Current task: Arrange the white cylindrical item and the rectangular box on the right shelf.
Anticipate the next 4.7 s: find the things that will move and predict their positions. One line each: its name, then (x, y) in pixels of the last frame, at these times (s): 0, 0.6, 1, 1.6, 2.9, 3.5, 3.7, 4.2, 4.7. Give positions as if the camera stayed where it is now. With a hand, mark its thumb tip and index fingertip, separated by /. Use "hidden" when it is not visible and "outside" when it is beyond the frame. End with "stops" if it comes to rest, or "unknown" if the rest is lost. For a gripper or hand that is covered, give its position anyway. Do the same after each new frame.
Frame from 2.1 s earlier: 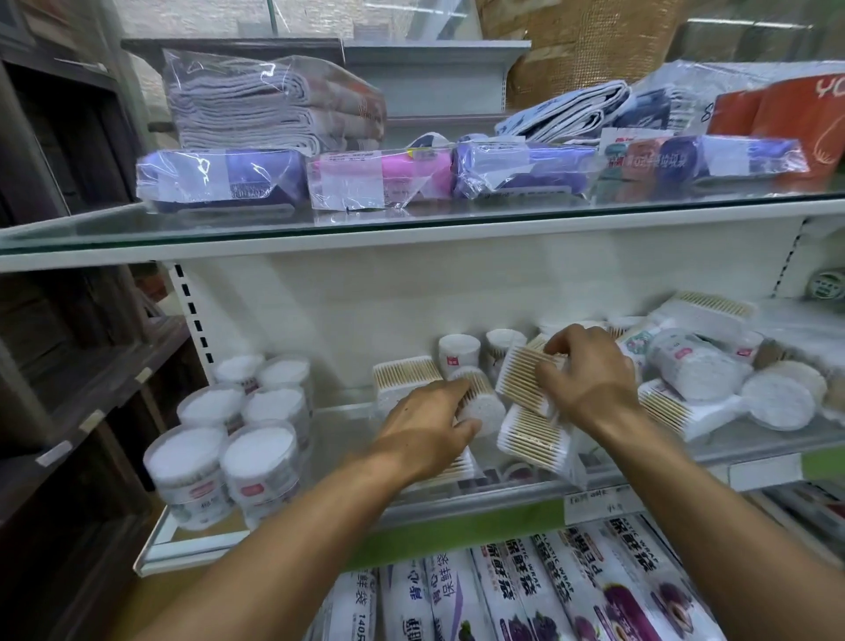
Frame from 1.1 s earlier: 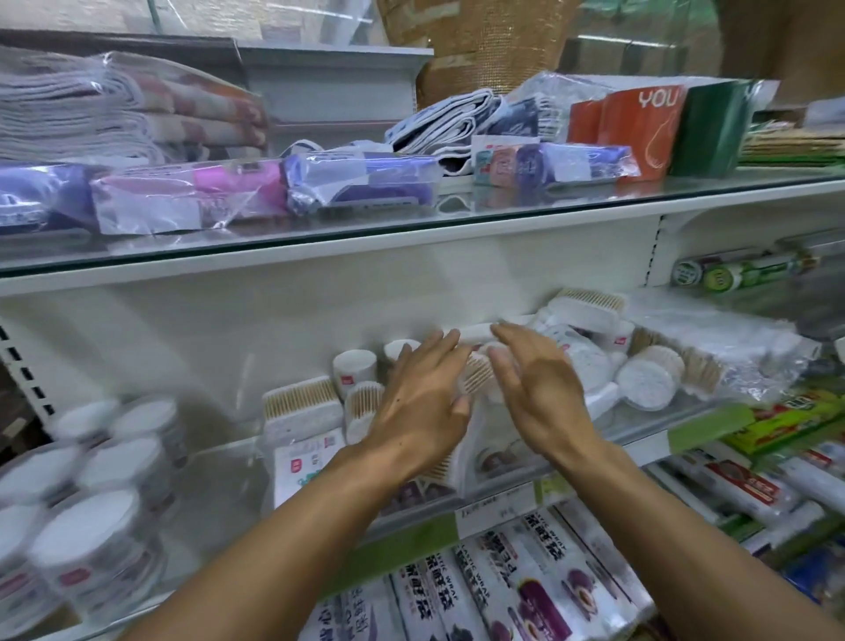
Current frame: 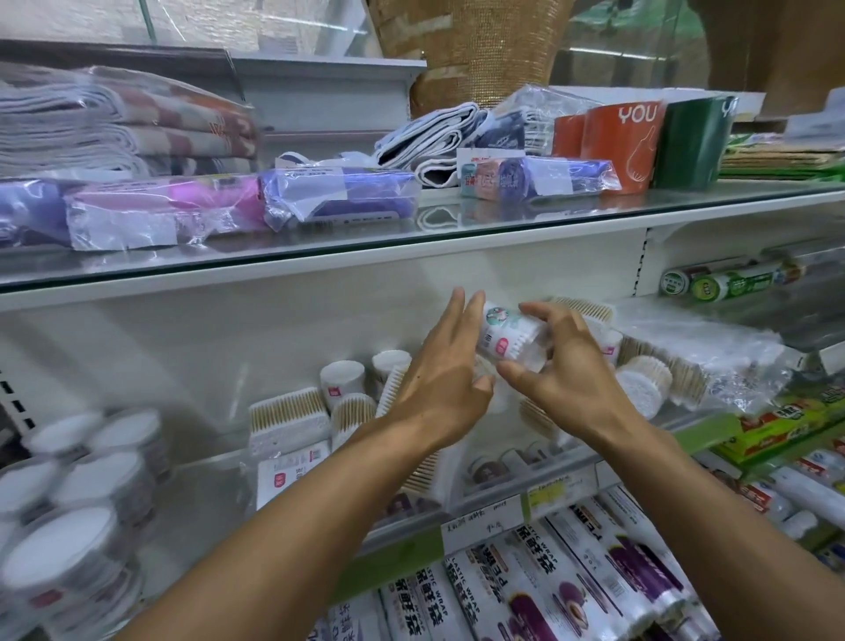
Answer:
large round cotton swab tub: (512, 336) (376, 352) (279, 365) (197, 426) (173, 526) (176, 525) (181, 521) (174, 526) (177, 527)
left hand: (490, 371)/(482, 285) (375, 386)/(345, 337) (282, 397)/(234, 358) (81, 448)/(133, 405) (92, 455)/(118, 458) (36, 572)/(88, 513) (57, 563)/(92, 506) (75, 539)/(93, 497) (279, 440)/(285, 389)
right hand: (501, 362)/(522, 302) (375, 381)/(388, 298) (278, 362)/(313, 318) (170, 422)/(201, 355) (149, 547)/(152, 453) (143, 544)/(143, 445) (164, 543)/(146, 446) (144, 544)/(150, 443) (268, 450)/(272, 394)

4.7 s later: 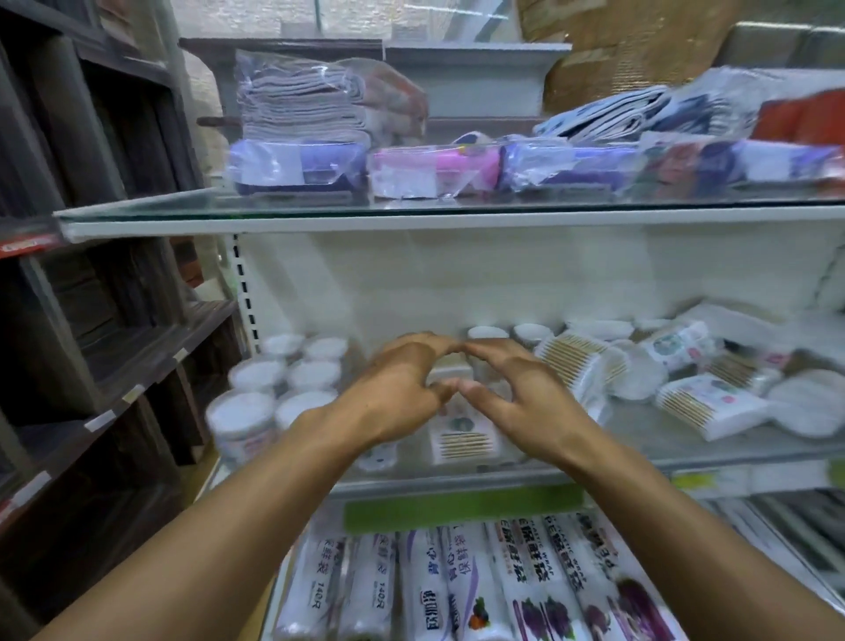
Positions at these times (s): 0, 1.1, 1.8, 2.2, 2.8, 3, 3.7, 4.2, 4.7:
large round cotton swab tub: (679, 345) (674, 347) (670, 339) (669, 333) (662, 292) (607, 283) (422, 328) (387, 351) (375, 368)
left hand: (466, 372)/(468, 332) (653, 358)/(650, 320) (652, 356)/(647, 320) (652, 356)/(648, 322) (628, 333)/(630, 297) (578, 312)/(576, 269) (413, 320)/(417, 283) (377, 330)/(376, 314) (360, 363)/(363, 348)
right hand: (457, 377)/(456, 335) (686, 331)/(708, 328) (678, 320)/(694, 317) (676, 315)/(692, 305) (657, 280)/(689, 260) (605, 273)/(632, 248) (422, 320)/(428, 276) (386, 337)/(377, 305) (371, 370)/(363, 353)

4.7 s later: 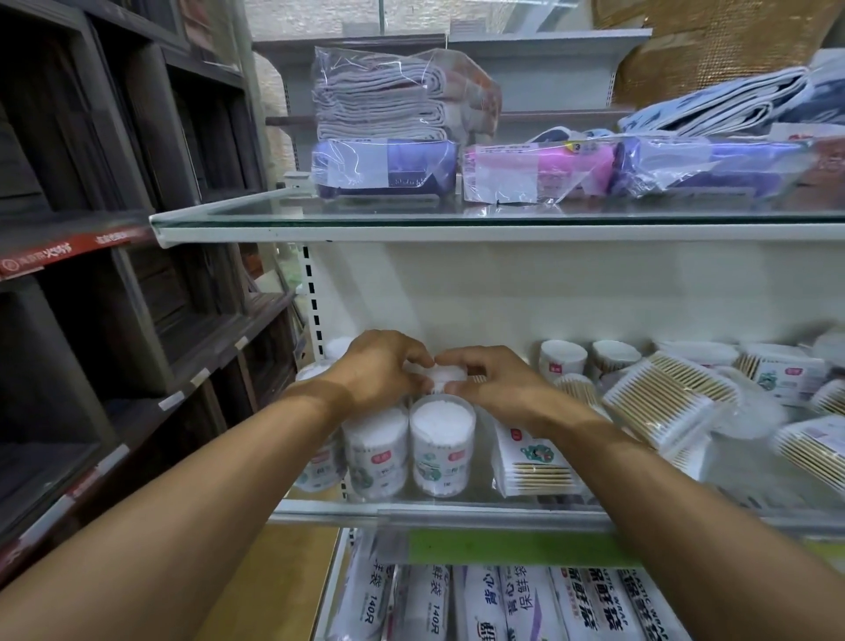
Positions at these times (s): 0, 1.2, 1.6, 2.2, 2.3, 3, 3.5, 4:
large round cotton swab tub: outside outside outside outside outside outside outside (795, 355)
left hand: (430, 376)/(432, 359) (595, 368)/(611, 336) (699, 393)/(735, 356) outside outside outside outside (809, 397)/(775, 293)
right hand: (442, 384)/(432, 365) (597, 373)/(585, 348) (728, 404)/(701, 373) outside outside outside outside outside/(781, 357)

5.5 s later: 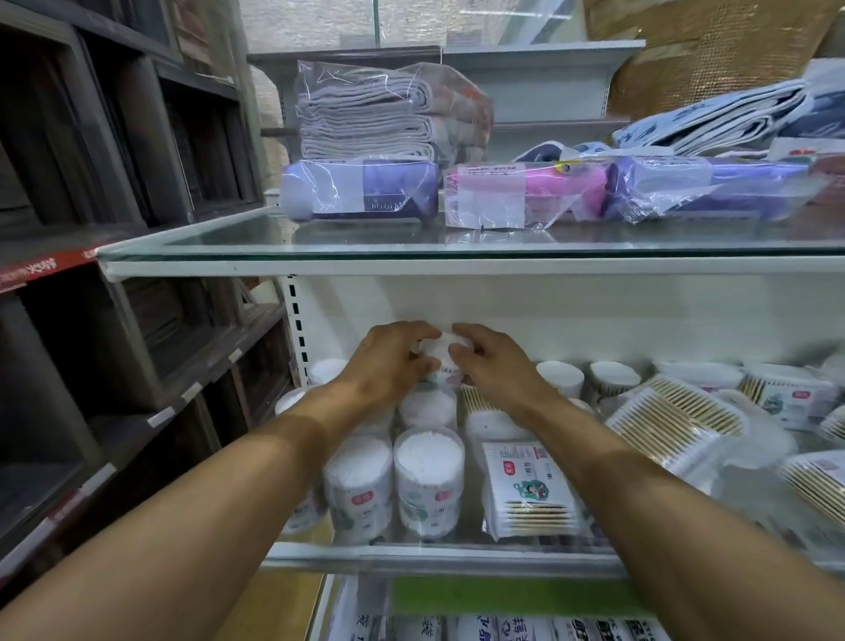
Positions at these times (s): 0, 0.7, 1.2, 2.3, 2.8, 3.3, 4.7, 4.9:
large round cotton swab tub: (442, 358) (430, 380) hidden (429, 381) stops
large round cotton swab tub: (809, 431) (809, 431) (809, 431) (809, 431) (809, 431) (809, 431) (824, 375) (835, 375)
flat rectangular cotton swab pack: (528, 489) (528, 489) (528, 489) (575, 510) (715, 443) (821, 508) (787, 510) (787, 510)
rectangular cotton swab pack: (656, 431) (656, 431) (656, 431) (761, 475) outside outside outside outside
rectangular cotton swab pack: (700, 406) (700, 406) (700, 406) (700, 406) (700, 406) (700, 406) (803, 421) (840, 422)
left hand: (438, 361)/(440, 332) (414, 370)/(422, 367) (481, 377)/(490, 349) (575, 513)/(601, 475) (712, 448)/(738, 407) outside (729, 438)/(701, 384) (749, 433)/(713, 394)
right hand: (449, 345)/(449, 325) (443, 367)/(435, 358) (503, 368)/(492, 347) (749, 391)/(746, 388) outside outside outside/(805, 359) outside/(823, 360)

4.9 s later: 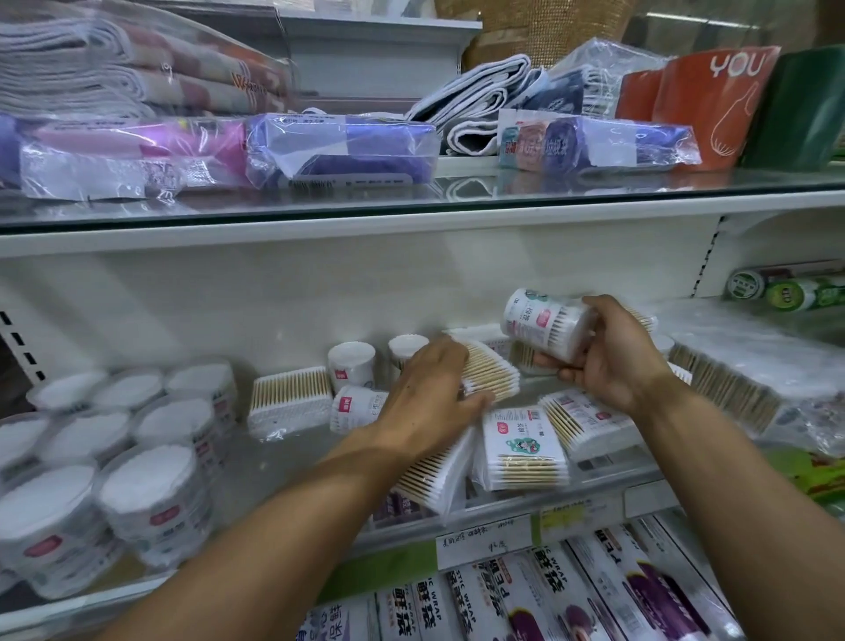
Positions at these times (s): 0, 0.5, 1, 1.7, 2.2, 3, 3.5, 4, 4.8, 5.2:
large round cotton swab tub: (548, 325) (490, 322) (315, 350) (234, 487) (245, 489) (257, 488) stops
small round cotton swab tub: (358, 410) (358, 410) (358, 410) (358, 410) (358, 410) (379, 420) (388, 415) (395, 398) (403, 371) (396, 366)
rectangular cotton swab pack: (434, 470) (434, 470) (434, 470) (434, 470) (434, 470) (418, 455) (468, 381) (544, 361) (558, 356) (558, 356)
left hand: (493, 388)/(473, 355) (473, 351)/(453, 275) (329, 365)/(310, 296) (166, 437)/(203, 390) (236, 448)/(258, 398) (351, 423)/(374, 389) (371, 421)/(379, 403) (386, 414)/(377, 395) (409, 378)/(402, 342) (379, 407)/(370, 331)
right hand: (578, 301)/(551, 312) (513, 285)/(499, 296) (327, 310)/(341, 280) (211, 489)/(234, 399) (222, 506)/(255, 391) (408, 492)/(414, 396) (463, 404)/(489, 314) (541, 363)/(558, 336) (415, 345)/(411, 305) (424, 369)/(417, 315)

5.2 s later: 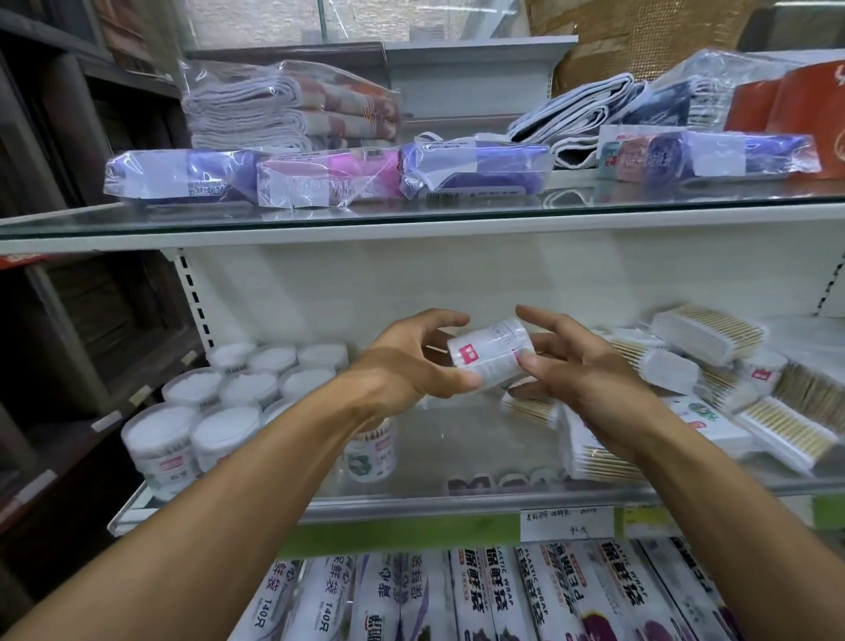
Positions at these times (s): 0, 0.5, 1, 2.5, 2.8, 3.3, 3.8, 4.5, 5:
small round cotton swab tub: (491, 354) (465, 382) (468, 391) (462, 436) stops
small round cotton swab tub: (444, 353) (444, 353) (444, 353) (444, 353) (444, 353) (444, 353) (448, 365) (443, 344) (429, 325)
small round cotton swab tub: (495, 355) (495, 355) (495, 355) (495, 355) (495, 355) (495, 355) (488, 365) (481, 361) (456, 374)
left hand: (479, 384)/(471, 321) (455, 344)/(463, 326) (449, 356)/(473, 348) (464, 429)/(485, 396) (465, 424)/(485, 395) (432, 343)/(438, 318) (446, 364)/(449, 341) (450, 335)/(449, 313) (433, 315)/(430, 298)
right hand: (520, 356)/(515, 309) (491, 388)/(481, 366) (493, 399)/(480, 374) (468, 461)/(465, 373) (502, 429)/(467, 356) (498, 331)/(495, 318) (476, 357)/(485, 340) (481, 329)/(484, 322) (450, 379)/(445, 361)

